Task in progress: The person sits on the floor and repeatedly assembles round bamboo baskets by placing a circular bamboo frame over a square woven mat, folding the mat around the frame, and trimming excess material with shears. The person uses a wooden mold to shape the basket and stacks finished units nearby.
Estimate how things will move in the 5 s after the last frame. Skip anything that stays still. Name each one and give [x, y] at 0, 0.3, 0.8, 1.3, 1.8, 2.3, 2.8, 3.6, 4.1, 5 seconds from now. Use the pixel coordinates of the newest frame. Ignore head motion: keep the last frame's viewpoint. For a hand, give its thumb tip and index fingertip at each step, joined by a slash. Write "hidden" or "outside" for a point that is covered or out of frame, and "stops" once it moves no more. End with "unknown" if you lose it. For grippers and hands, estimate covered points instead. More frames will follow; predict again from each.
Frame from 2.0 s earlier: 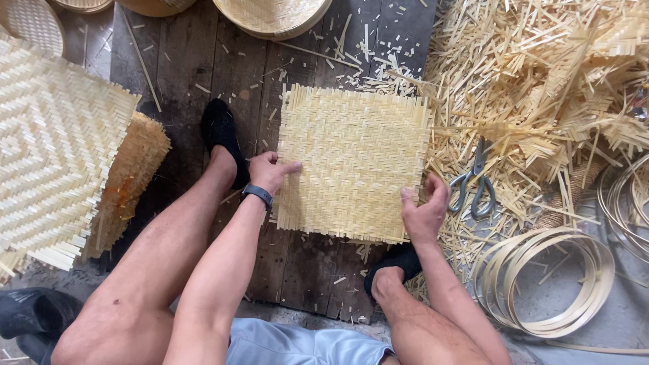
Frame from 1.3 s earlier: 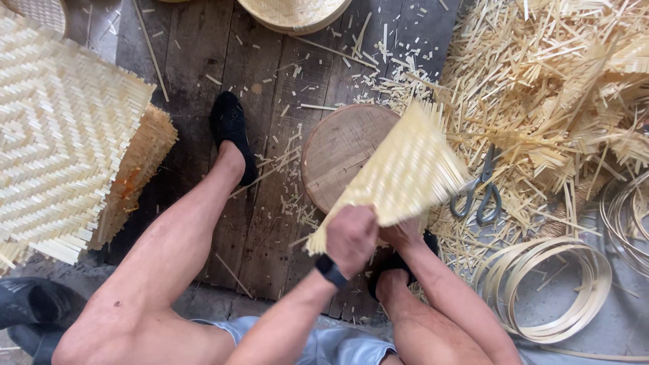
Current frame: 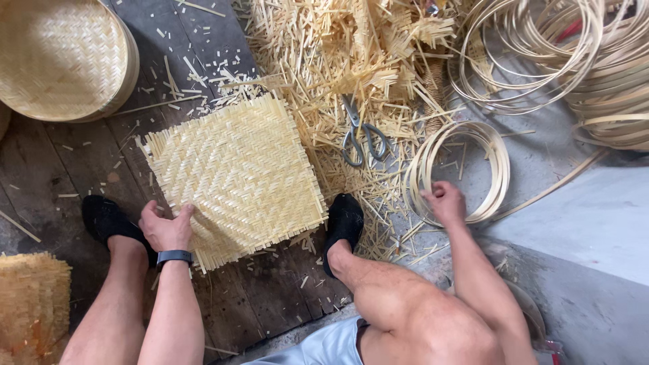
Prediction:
thin bamboo hoop: [461, 172] [483, 173] [357, 206] [256, 159] [311, 231] [323, 273] [268, 189] [279, 217] [270, 211] [236, 188]
left hand: [190, 207]/[153, 204] [179, 207]/[124, 210] [315, 179]/[321, 155] [134, 193]/[167, 205] [226, 192]/[246, 200] [198, 205]/[246, 242] [149, 204]/[190, 211] [196, 194]/[211, 212] [166, 195]/[177, 214] [145, 209]/[159, 206]
right hand: [427, 192]/[437, 187] [461, 190]/[461, 187] [403, 158]/[393, 160] [348, 83]/[328, 93] [245, 232]/[245, 190] [240, 233]/[269, 214] [299, 115]/[318, 120] [289, 145]/[293, 151] [329, 127]/[341, 152] [305, 159]/[303, 146]

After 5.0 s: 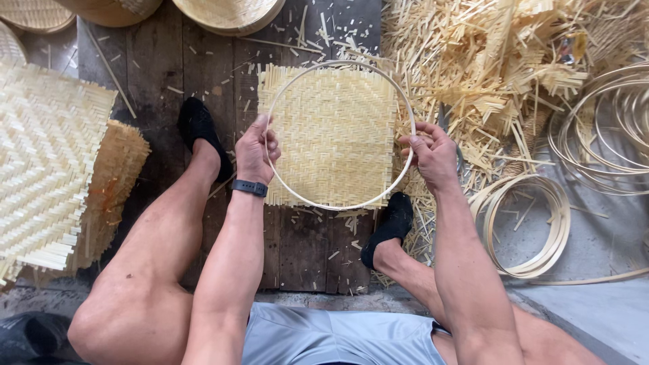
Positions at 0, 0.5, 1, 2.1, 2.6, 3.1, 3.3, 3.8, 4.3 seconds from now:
square woven bamboo mat: [329, 136] [329, 136] [329, 136] [329, 136] [324, 122] [327, 124] [325, 132] [327, 141] [325, 142]
thin bamboo hoop: [340, 135] [326, 133] [327, 132] [326, 132] [325, 129] [328, 128] [326, 133] [327, 141] [325, 142]
left hand: [260, 118]/[270, 121] [269, 141]/[261, 123] [270, 141]/[264, 132] [270, 139]/[265, 134] [309, 90]/[302, 73] [322, 72]/[323, 73] [321, 74]/[317, 85] [320, 79]/[314, 91] [296, 83]/[290, 107]
right hand: [411, 137]/[413, 125] [382, 143]/[385, 123] [383, 140]/[387, 131] [381, 142]/[385, 134] [304, 191]/[309, 149] [314, 121]/[320, 112] [342, 77]/[343, 74] [365, 95]/[364, 115] [367, 94]/[367, 119]

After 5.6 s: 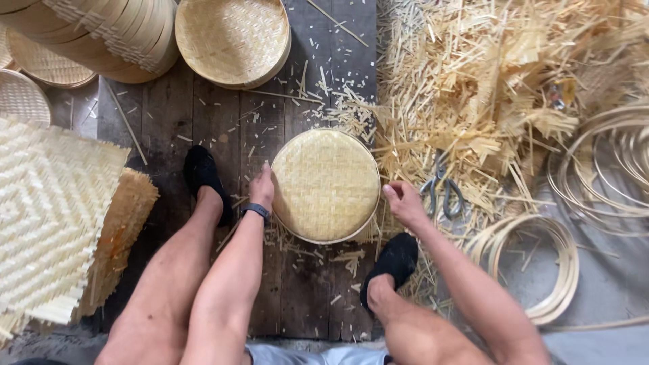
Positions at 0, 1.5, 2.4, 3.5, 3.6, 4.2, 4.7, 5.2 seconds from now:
square woven bamboo mat: [324, 186] [343, 198] [341, 193] [339, 186] [338, 186] [337, 188] [334, 191] [329, 189]
thin bamboo hoop: [324, 187] [340, 197] [338, 192] [336, 184] stops
round wooden mold: hidden [339, 196] [338, 192] [336, 184] stops
gray metal shears: [440, 187] [440, 187] [451, 207] [413, 194] [402, 191] [396, 177] stops
left hand: [266, 163]/[273, 170] [323, 203]/[299, 174] [368, 200]/[345, 163] [359, 206]/[361, 168] [359, 205]/[363, 167] [350, 210]/[363, 173] [336, 217]/[363, 188] [339, 224]/[357, 199]
right hand: [386, 188]/[389, 187] [352, 201]/[356, 168] [465, 239]/[465, 228] [408, 205]/[423, 190] [399, 199]/[416, 188] [403, 181]/[413, 181] [402, 184]/[416, 187] [403, 181]/[411, 179]

